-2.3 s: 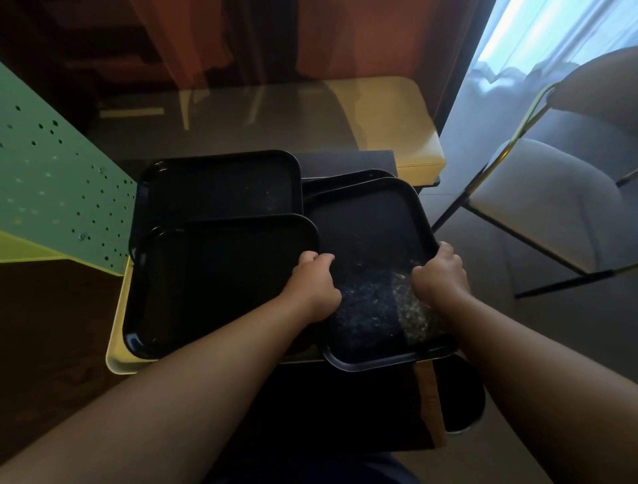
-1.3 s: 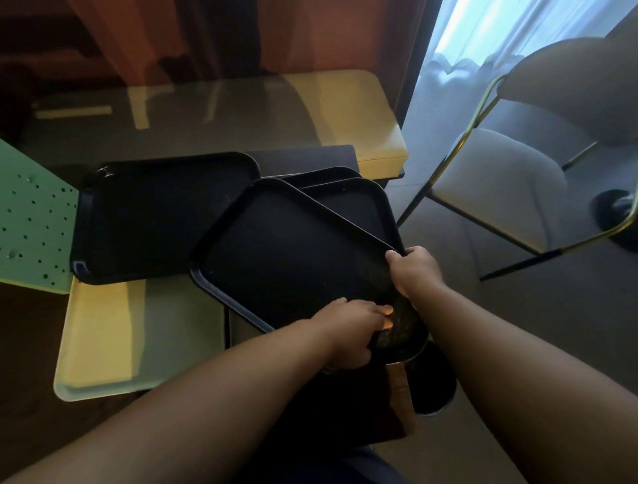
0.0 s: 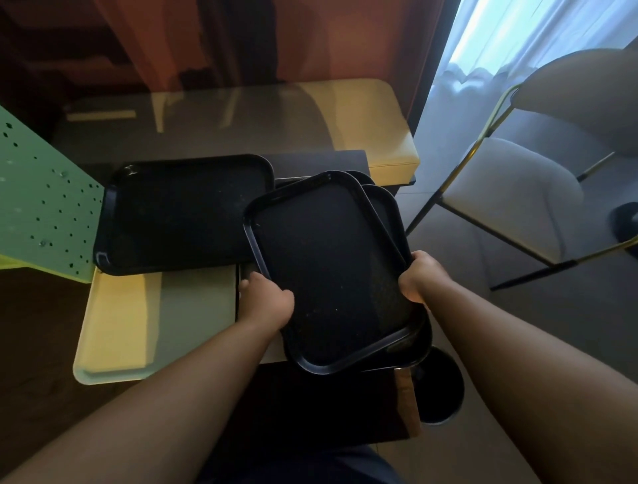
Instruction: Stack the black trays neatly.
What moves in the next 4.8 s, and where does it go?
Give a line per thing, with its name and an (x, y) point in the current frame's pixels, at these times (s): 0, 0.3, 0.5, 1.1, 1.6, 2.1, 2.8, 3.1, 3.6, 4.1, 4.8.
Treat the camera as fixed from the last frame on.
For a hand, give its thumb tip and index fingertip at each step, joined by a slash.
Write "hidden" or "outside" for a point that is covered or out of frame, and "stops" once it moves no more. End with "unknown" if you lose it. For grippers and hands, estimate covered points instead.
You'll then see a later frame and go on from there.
black plastic tray: (331, 269) (342, 267) (350, 280) (353, 282) (361, 291) (285, 253) (205, 226) (207, 217) (193, 220) (206, 230) (276, 194)
black plastic tray: (359, 178) (359, 178) (359, 178) (359, 178) (354, 190) hidden hidden hidden hidden hidden hidden
left hand: (281, 291)/(260, 279) (276, 294)/(261, 256) (283, 295)/(271, 259) (302, 285)/(279, 280) (299, 281)/(294, 281) (225, 231)/(209, 232) (144, 244)/(153, 259) (191, 269)/(200, 274) (202, 267)/(211, 266) (207, 290)/(202, 286) (196, 239)/(195, 214)
right hand: (407, 283)/(410, 256) (396, 253)/(411, 254) (402, 265)/(413, 259) (404, 266)/(398, 262) (416, 267)/(413, 284) (332, 238)/(342, 248) (249, 192)/(248, 186) (238, 163)/(236, 156) (216, 165)/(206, 158) (244, 184)/(236, 174) (349, 206)/(350, 181)

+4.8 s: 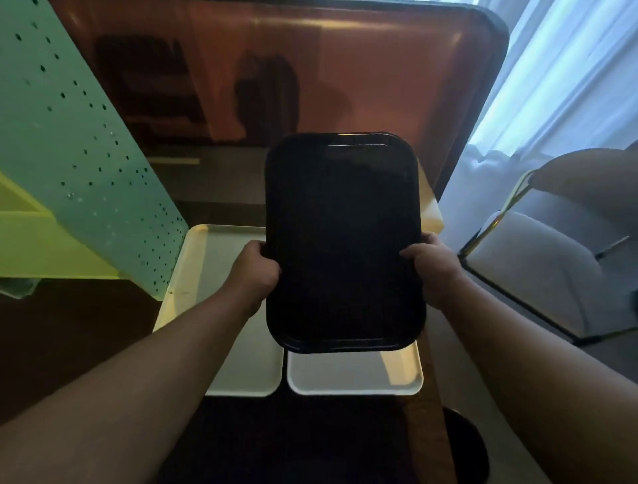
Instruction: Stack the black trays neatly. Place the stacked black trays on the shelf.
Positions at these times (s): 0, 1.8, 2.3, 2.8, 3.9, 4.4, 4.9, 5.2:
black plastic tray: (344, 242) hidden hidden outside outside outside outside outside

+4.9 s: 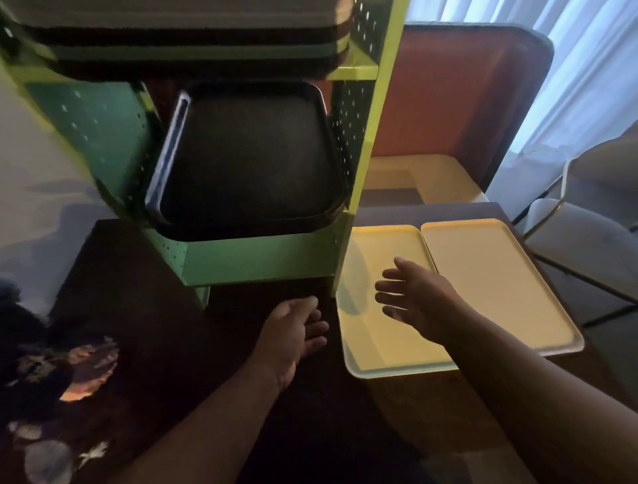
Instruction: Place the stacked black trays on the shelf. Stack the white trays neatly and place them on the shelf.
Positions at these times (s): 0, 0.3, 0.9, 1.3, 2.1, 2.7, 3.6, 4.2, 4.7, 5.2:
greenish-white tray: (389, 297) (389, 297) (400, 288) (402, 282) (501, 282) (498, 285) (495, 268) (505, 269) (463, 302) (325, 420)
white tray: (498, 282) (498, 282) (498, 282) (498, 282) (498, 282) (498, 304) (498, 337) (535, 350) (540, 362) outside
left hand: (314, 298)/(316, 306) (360, 352)/(340, 358) (368, 331)/(363, 335) (371, 314)/(373, 320) (471, 318)/(464, 319) (490, 332)/(469, 324) (428, 270)/(416, 271) (418, 291)/(421, 298) (391, 417)/outside outside
right hand: (391, 261)/(379, 279) (455, 315)/(468, 311) (484, 344)/(478, 342) (477, 336)/(473, 332) (560, 293)/(556, 308) (548, 302)/(553, 304) (581, 270)/(542, 274) (609, 247)/(579, 259) (573, 308)/(570, 306) (456, 336)/(483, 357)

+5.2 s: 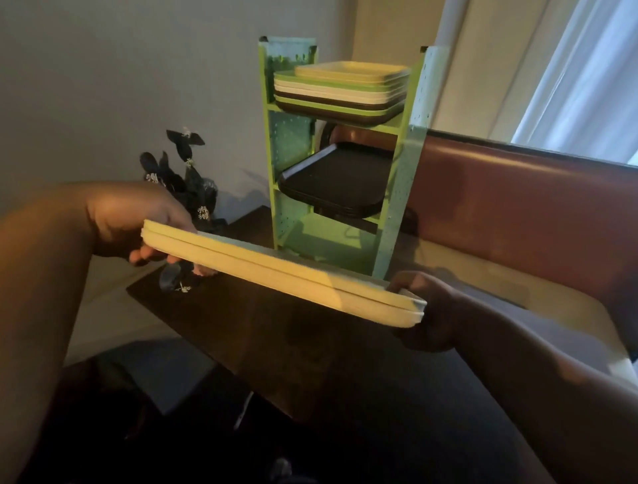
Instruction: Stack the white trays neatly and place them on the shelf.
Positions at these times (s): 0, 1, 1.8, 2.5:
greenish-white tray: (282, 264) (307, 252) (322, 248) (321, 245)
white tray: (279, 281) (288, 301) hidden hidden
left hand: (189, 263)/(187, 294) (255, 248)/(257, 250) (282, 248)/(284, 245) (288, 251)/(290, 251)
right hand: (386, 294)/(392, 308) (355, 274)/(349, 281) (349, 293)/(344, 292) (354, 280)/(351, 285)

